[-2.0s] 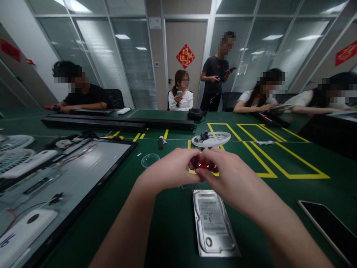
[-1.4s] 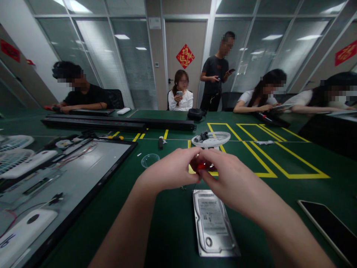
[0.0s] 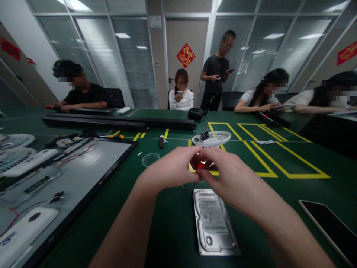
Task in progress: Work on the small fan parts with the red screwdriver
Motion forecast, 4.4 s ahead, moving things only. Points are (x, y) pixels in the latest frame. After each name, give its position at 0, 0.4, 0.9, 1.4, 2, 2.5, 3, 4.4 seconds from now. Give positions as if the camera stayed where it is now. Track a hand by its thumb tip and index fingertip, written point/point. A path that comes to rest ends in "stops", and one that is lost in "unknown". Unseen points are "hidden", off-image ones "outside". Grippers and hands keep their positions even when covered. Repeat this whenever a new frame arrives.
left hand: (200, 177)/(208, 164) (199, 176)/(205, 166) (199, 175)/(206, 164) (200, 176)/(206, 165) (203, 179)/(205, 172) (204, 179)/(205, 172) (204, 178)/(205, 171) (202, 176)/(205, 168)
right hand: (202, 169)/(195, 164) (204, 168)/(196, 167) (204, 166)/(196, 163) (204, 166)/(198, 164) (202, 168)/(203, 169) (203, 169)/(202, 169) (206, 168)/(202, 167) (206, 166)/(199, 166)

